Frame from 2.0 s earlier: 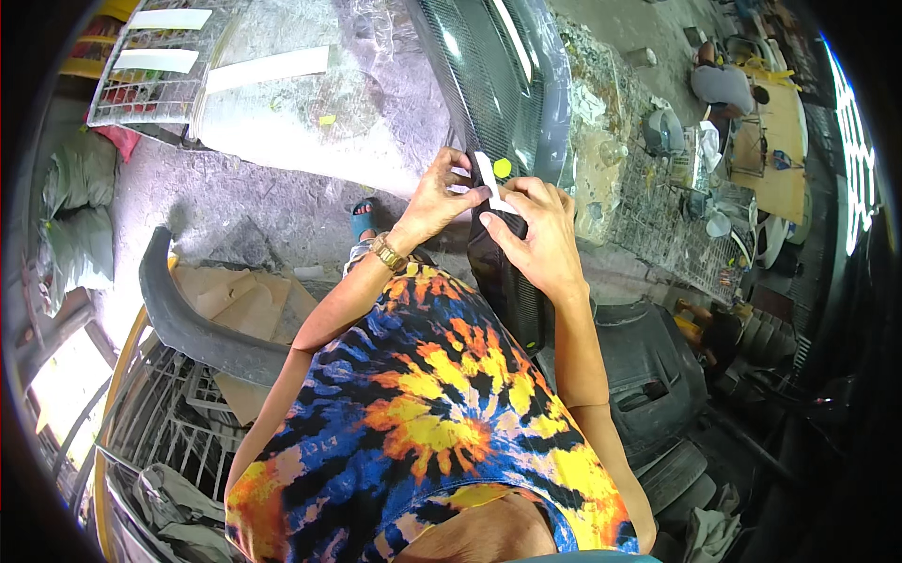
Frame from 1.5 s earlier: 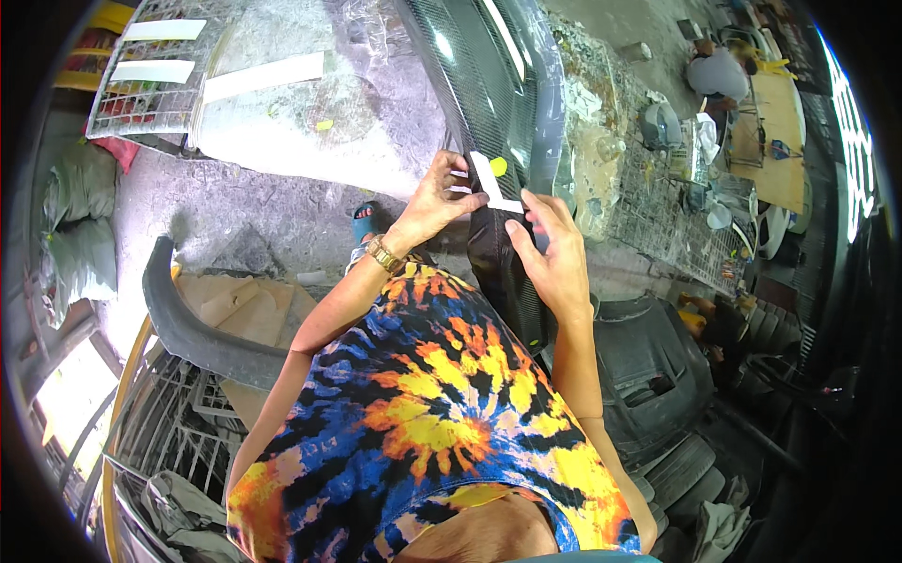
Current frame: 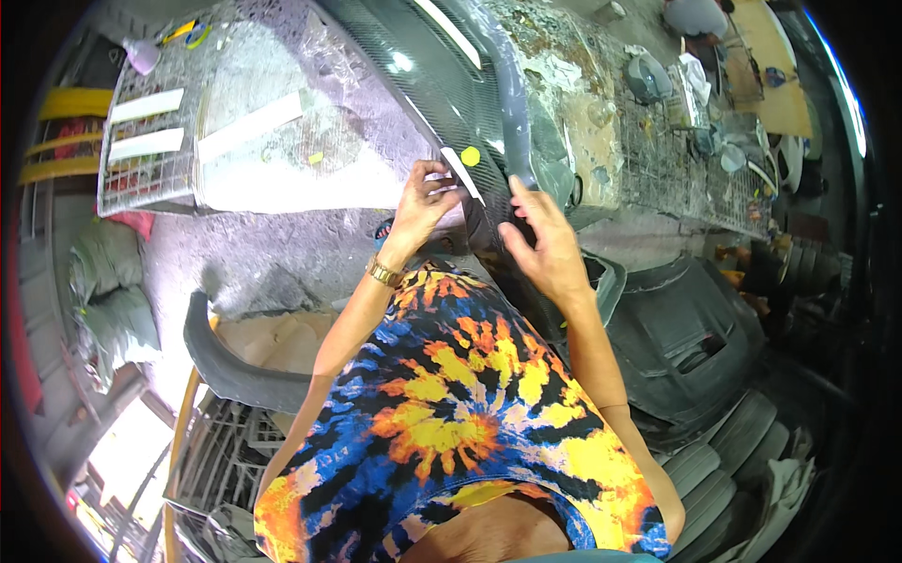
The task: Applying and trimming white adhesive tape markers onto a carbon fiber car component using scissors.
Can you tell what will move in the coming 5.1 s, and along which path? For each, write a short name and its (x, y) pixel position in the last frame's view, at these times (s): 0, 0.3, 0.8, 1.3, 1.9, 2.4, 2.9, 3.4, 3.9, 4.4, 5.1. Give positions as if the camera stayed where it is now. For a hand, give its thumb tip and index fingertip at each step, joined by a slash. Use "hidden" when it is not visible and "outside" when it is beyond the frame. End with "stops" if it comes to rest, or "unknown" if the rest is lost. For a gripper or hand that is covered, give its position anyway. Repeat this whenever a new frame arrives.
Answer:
large black-handled scissors: hidden (575, 169) (575, 169) (575, 169) (575, 169) (575, 169) (575, 169) (575, 169) (575, 169) (575, 169) (544, 163)
left hand: (459, 191)/(441, 171) (431, 173)/(433, 178) (417, 163)/(419, 181) (421, 176)/(407, 160) (455, 172)/(444, 149) (473, 181)/(451, 149) (482, 201)/(455, 152) (469, 196)/(433, 143) (444, 198)/(472, 177) (422, 195)/(447, 172) (302, 284)/(300, 279)
right hand: (509, 227)/(517, 182) (581, 206)/(588, 182) (557, 211)/(563, 190) (506, 199)/(507, 172) (469, 196)/(469, 167) (478, 208)/(471, 169) (486, 223)/(496, 186) (483, 222)/(494, 191) (485, 228)/(498, 203) (630, 196)/(632, 188) (544, 179)/(558, 176)

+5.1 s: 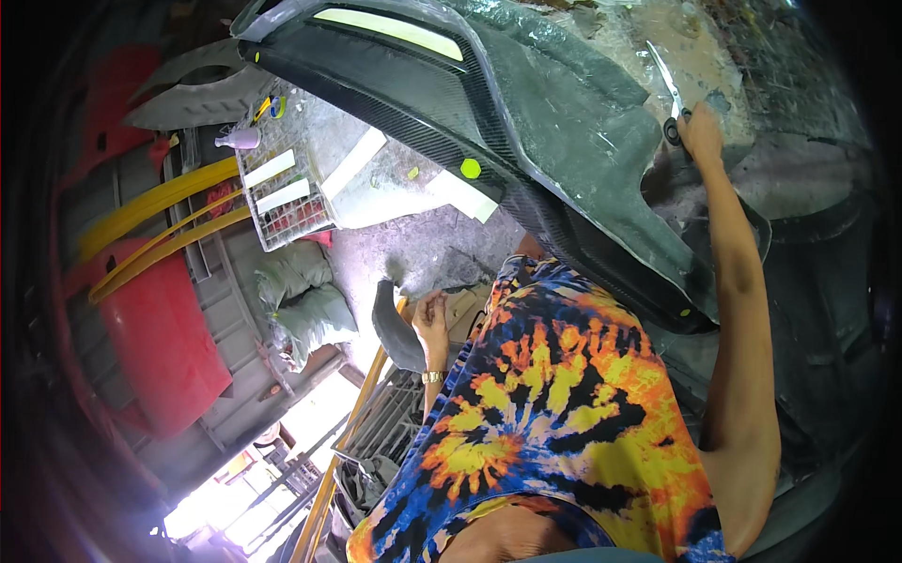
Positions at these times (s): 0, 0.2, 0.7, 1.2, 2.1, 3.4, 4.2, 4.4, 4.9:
large black-handled scissors: (674, 101) (671, 97) (716, 104) (632, 198) (583, 157) (591, 153) (657, 103) (682, 129) (729, 116)
left hand: (440, 296)/(440, 291) (442, 255)/(441, 247) (503, 209)/(478, 173) (535, 190)/(498, 157) (537, 179)/(501, 149) (543, 186)/(503, 154) (495, 170)/(494, 151) (498, 162)/(498, 143) (409, 150)/(401, 145)
right hand: (680, 121)/(696, 112) (671, 125)/(686, 115) (712, 167)/(727, 151) (672, 271)/(697, 210) (620, 208)/(641, 144) (623, 224)/(642, 149) (649, 175)/(684, 157) (670, 199)/(698, 186) (709, 135)/(720, 138)

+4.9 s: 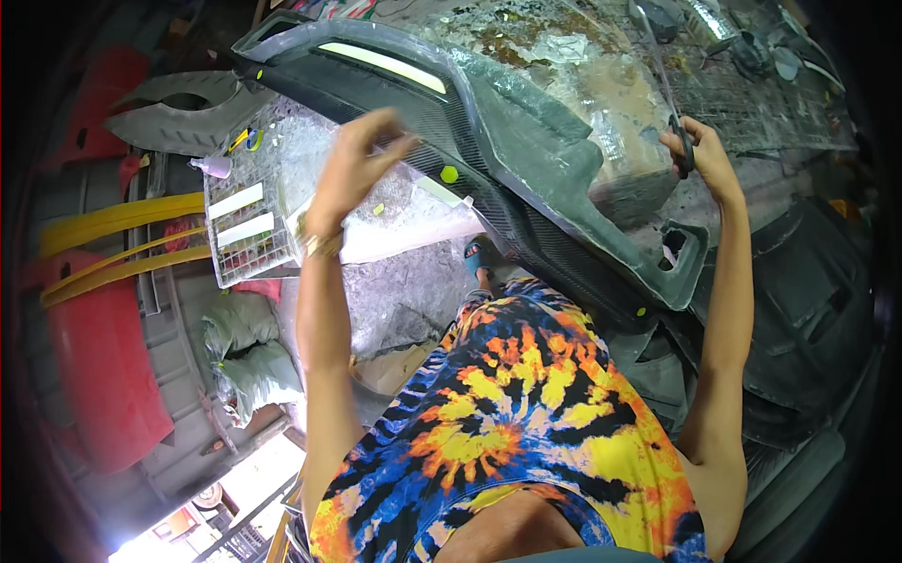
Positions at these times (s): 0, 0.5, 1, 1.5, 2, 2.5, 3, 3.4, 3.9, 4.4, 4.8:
large black-handled scissors: (676, 124) (654, 129) (642, 128) (644, 127) (646, 129) stops
small narrow white tab: (467, 201) (457, 197) (439, 209) (427, 216) (435, 214) (444, 212) (457, 212) (451, 220) (437, 218) stops
left hand: (404, 151)/(396, 147) (478, 203)/(438, 205) (459, 204)/(455, 204) (450, 205)/(451, 203) (426, 214)/(444, 202) (477, 193)/(471, 174) (504, 185)/(490, 172) (503, 190)/(492, 174) (456, 199)/(449, 187) (446, 196)/(420, 172) (460, 203)/(424, 172)
right hand: (662, 138)/(671, 143) (648, 145)/(660, 144) (641, 148)/(650, 144) (641, 148)/(648, 142) (562, 111)/(557, 106) (485, 187)/(492, 186) (507, 179)/(512, 179) (502, 185)/(510, 185) (515, 171)/(513, 170) (460, 188)/(470, 187) (459, 190)/(474, 182)

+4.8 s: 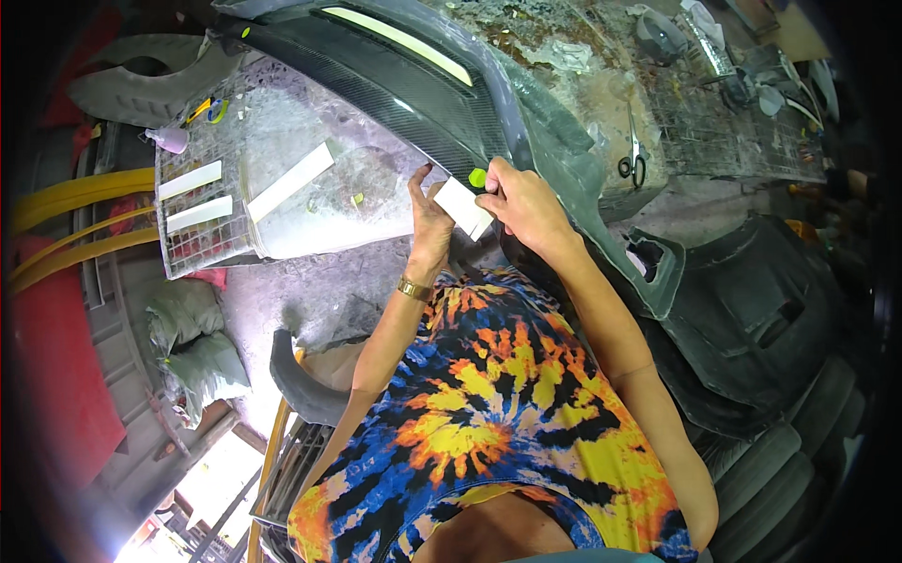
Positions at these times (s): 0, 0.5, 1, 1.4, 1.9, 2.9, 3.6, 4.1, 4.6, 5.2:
large black-handled scissors: (633, 152) (633, 152) (633, 152) (633, 152) (633, 152) (633, 152) (633, 152) (631, 150) (630, 157) (698, 193)
left hand: (469, 204)/(430, 167) (469, 192)/(440, 164) (458, 200)/(446, 178) (462, 198)/(467, 173) (473, 188)/(489, 182) (478, 223)/(491, 221) (326, 236)/(327, 237) (365, 376)/(365, 380) (347, 357)/(345, 359) (271, 224)/(243, 197)
right hand: (481, 194)/(498, 188) (480, 183)/(497, 185) (572, 165)/(576, 172) (517, 246)/(527, 221) (523, 225)/(532, 223) (561, 246)/(570, 237) (667, 160)/(671, 157) (617, 152)/(632, 156) (629, 153)/(643, 151) (688, 193)/(686, 199)

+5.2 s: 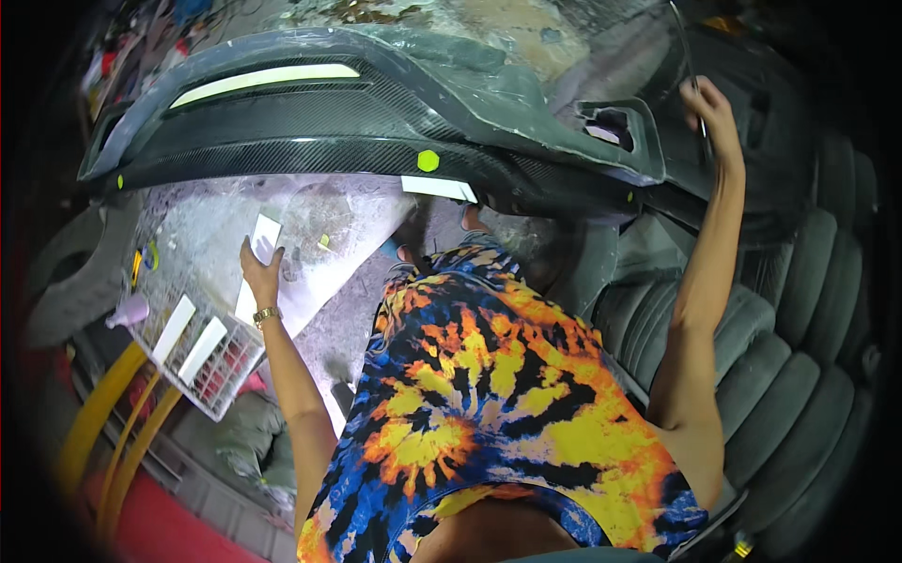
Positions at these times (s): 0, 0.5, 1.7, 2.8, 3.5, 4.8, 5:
large black-handled scissors: (693, 82) hidden (511, 188) (525, 184) (454, 203) (471, 192) (473, 191)
long white strip: (261, 253) (261, 253) (294, 281) (395, 216) (353, 211) (429, 151) (432, 149)
left hand: (282, 242)/(248, 232) (255, 341)/(250, 338) (304, 329)/(299, 325) (376, 275)/(359, 257) (374, 245)/(360, 230) (414, 204)/(400, 184) (416, 201)/(402, 181)
right hand: (683, 82)/(684, 88) (526, 253)/(527, 257) (522, 222)/(519, 220) (548, 202)/(556, 187) (499, 220)/(508, 206) (487, 219)/(497, 210) (489, 218)/(500, 209)

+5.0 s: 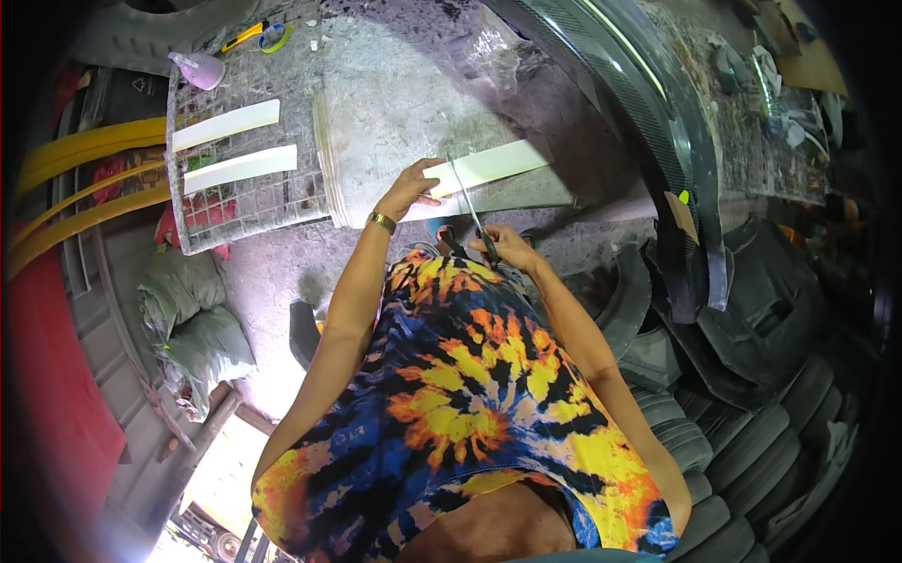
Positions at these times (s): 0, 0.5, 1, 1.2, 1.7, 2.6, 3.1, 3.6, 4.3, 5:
large black-handled scissors: (474, 218) (468, 214) (401, 147) stops
long white strip: (488, 166) (514, 159) stops
square white piece: hidden (415, 173) (367, 189) (449, 197) (645, 276) (701, 230) (701, 228) (702, 227) (706, 225) (713, 230)
left hand: (441, 181)/(446, 161) (409, 177)/(411, 157) (362, 196)/(348, 166) (436, 205)/(437, 166) (622, 249)/(628, 245) (664, 215)/(654, 204) (675, 219)/(662, 199) (678, 221)/(663, 200) (681, 222)/(668, 201) (691, 220)/(671, 186)
right hand: (471, 243)/(480, 246) (463, 236)/(470, 231) (409, 185)/(406, 176) (481, 214)/(465, 191) (652, 282)/(651, 278) (700, 234)/(708, 242) (701, 233)/(711, 240) (701, 232)/(711, 239) (705, 230)/(714, 238) (713, 236)/(719, 241)

